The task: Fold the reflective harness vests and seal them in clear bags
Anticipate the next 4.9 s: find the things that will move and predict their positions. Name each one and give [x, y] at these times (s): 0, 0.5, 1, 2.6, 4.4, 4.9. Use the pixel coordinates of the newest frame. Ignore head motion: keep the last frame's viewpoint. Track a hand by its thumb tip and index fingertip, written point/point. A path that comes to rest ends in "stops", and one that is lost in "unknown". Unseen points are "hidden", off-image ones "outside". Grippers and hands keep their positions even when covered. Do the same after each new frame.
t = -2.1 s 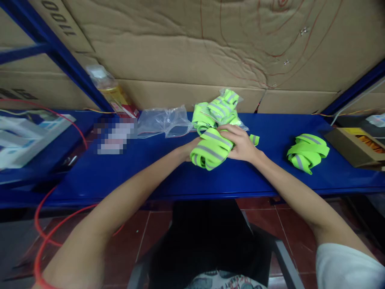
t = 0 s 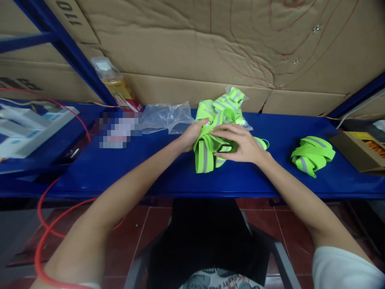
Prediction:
neon green reflective harness vest: [212, 149] [222, 173] [246, 163] [220, 172] [217, 201] [208, 160]
left hand: [213, 118]/[217, 126] [226, 149]/[218, 151] [220, 159]/[209, 156] [207, 142]/[203, 144] [134, 179]/[139, 159] [182, 110]/[177, 108]
right hand: [214, 157]/[208, 139] [226, 145]/[234, 155] unknown

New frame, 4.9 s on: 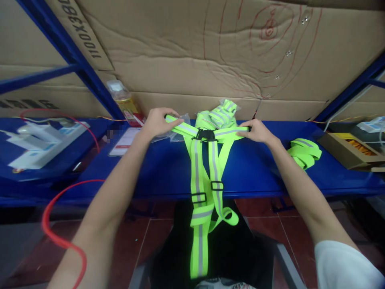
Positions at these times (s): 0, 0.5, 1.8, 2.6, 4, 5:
neon green reflective harness vest: [207, 165] [203, 155] [217, 158] [218, 159] [223, 168] [217, 172]
left hand: [183, 120]/[178, 119] [171, 99]/[168, 108] [185, 126]/[179, 111] [176, 120]/[178, 112] [192, 125]/[191, 125] [218, 142]/[224, 139]
right hand: [237, 135]/[239, 133] [239, 128]/[241, 120] [252, 121]/[254, 111] [248, 124]/[250, 119] [240, 128]/[241, 124] [230, 137]/[225, 137]

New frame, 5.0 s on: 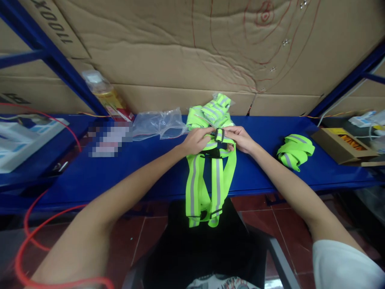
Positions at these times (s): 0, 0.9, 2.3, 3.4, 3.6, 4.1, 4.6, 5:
left hand: [212, 139]/[218, 136] [216, 149]/[215, 139] [205, 153]/[206, 151] [207, 148]/[210, 141] [208, 145]/[214, 135] [207, 145]/[207, 142] [208, 142]/[206, 136] [208, 141]/[210, 134]
right hand: [223, 133]/[219, 134] [216, 139]/[214, 138] [212, 159]/[208, 144] [214, 162]/[215, 149] [212, 157]/[216, 145] [211, 154]/[217, 146] [212, 152]/[218, 143] [216, 146]/[222, 141]

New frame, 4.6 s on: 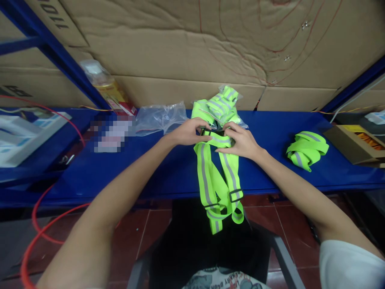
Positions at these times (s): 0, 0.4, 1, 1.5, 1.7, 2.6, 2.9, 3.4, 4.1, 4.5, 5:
left hand: [212, 139]/[211, 133] [213, 137]/[215, 131] [214, 140]/[216, 135] [213, 134]/[213, 127] [212, 135]/[213, 128] [213, 143]/[213, 143] [218, 148]/[214, 145] [214, 149]/[214, 134] [215, 141]/[214, 133] [213, 139]/[210, 137] [215, 145]/[211, 138]
right hand: [217, 150]/[224, 140] [221, 143]/[228, 138] [223, 143]/[222, 134] [230, 148]/[224, 137] [225, 145]/[226, 137] [226, 145]/[227, 141] [226, 144]/[224, 138] [225, 148]/[224, 136] [226, 146]/[227, 134] [225, 148]/[222, 133] [229, 147]/[225, 141]

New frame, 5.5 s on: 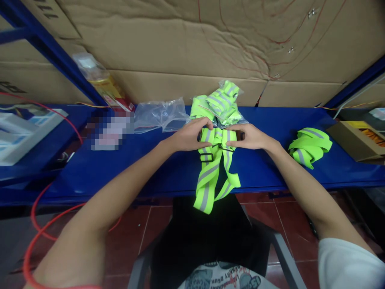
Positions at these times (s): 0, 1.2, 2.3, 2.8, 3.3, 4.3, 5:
neon green reflective harness vest: [215, 159] [206, 149] [213, 137] [209, 141] [209, 139] [215, 136] [225, 130]
left hand: [212, 146]/[210, 132] [211, 134]/[212, 126] [204, 137]/[205, 124] [199, 135]/[205, 128] [201, 138]/[205, 127] [209, 136]/[209, 121] [217, 133]/[214, 120]
right hand: [226, 145]/[222, 134] [221, 143]/[222, 134] [222, 144]/[216, 126] [211, 161]/[209, 133] [217, 149]/[210, 134] [212, 149]/[217, 126] [218, 143]/[219, 121]

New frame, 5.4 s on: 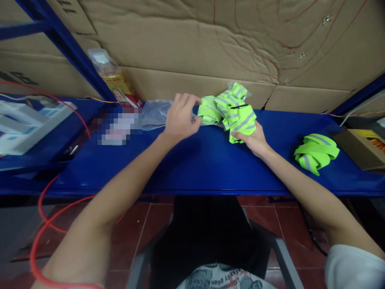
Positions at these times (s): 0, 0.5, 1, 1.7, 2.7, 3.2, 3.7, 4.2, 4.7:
neon green reflective harness vest: [241, 123] [232, 130] [230, 129] [235, 128] [237, 122] [230, 123] [224, 120] [223, 120] [221, 116]
clear plastic zip bag: [179, 111] [180, 102] [201, 96] [226, 84] [235, 95] [232, 104] [223, 103] [220, 113] [222, 118]
left hand: [200, 118]/[201, 106] [199, 112]/[198, 110] [213, 109]/[207, 107] [221, 127]/[230, 119] [236, 149]/[234, 116] [229, 135]/[226, 112] [230, 136]/[227, 112] [221, 128]/[227, 110] [220, 132]/[228, 133]
right hand: [230, 134]/[237, 121] [224, 143]/[227, 128] [225, 142]/[226, 124] [225, 137]/[234, 118] [231, 124]/[232, 108] [233, 124]/[233, 109] unknown

